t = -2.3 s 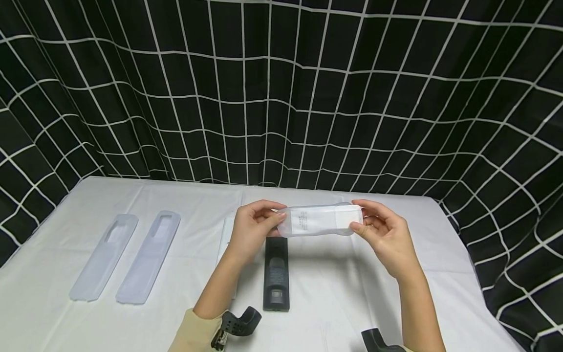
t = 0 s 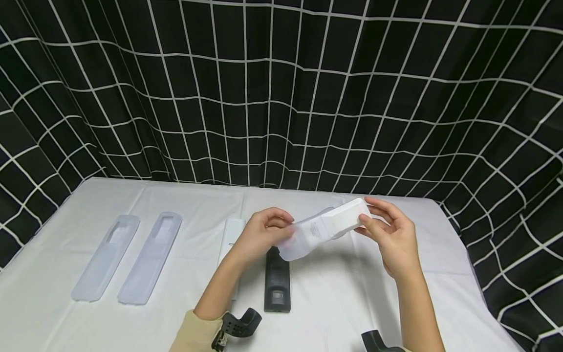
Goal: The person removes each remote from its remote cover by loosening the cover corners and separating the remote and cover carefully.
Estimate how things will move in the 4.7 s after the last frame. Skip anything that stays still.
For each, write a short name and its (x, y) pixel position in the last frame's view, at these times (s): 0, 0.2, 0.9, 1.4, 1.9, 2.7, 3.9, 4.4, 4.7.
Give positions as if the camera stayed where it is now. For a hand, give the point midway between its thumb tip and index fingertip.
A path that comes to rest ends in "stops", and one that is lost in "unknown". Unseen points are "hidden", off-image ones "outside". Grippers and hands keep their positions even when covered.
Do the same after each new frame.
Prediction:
small white remote: (335, 222) (337, 221) (338, 218) (341, 216) (344, 215) (353, 211) (360, 208) (368, 205) (378, 205)
left hand: (304, 222) (309, 224) (316, 226) (318, 225) (317, 226) (316, 228) (315, 229) (313, 229) (308, 227)
right hand: (365, 205) (366, 204) (363, 202) (365, 200) (369, 200) (378, 197) (387, 195) (395, 194) (403, 193)

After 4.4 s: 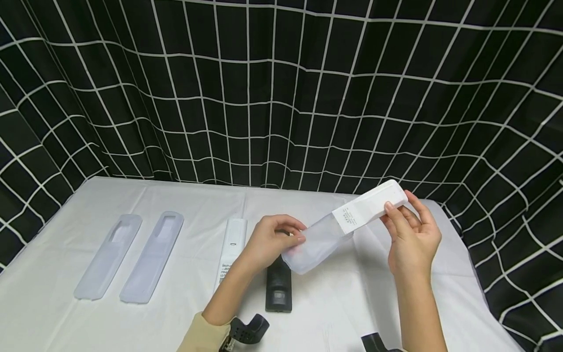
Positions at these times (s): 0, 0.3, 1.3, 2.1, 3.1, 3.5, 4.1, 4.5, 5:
small white remote: (369, 206) (380, 206) (358, 219) (336, 234) (323, 256) (323, 261) stops
short translucent remote cover: (316, 243) (313, 239) (301, 230) (268, 221) (220, 225) (211, 232) (202, 244) (200, 251) (197, 256)
left hand: (314, 230) (310, 227) (299, 219) (270, 213) (227, 219) (220, 227) (211, 236) (210, 242) (206, 248)
right hand: (397, 195) (405, 195) (381, 201) (357, 211) (337, 227) (334, 232) stops

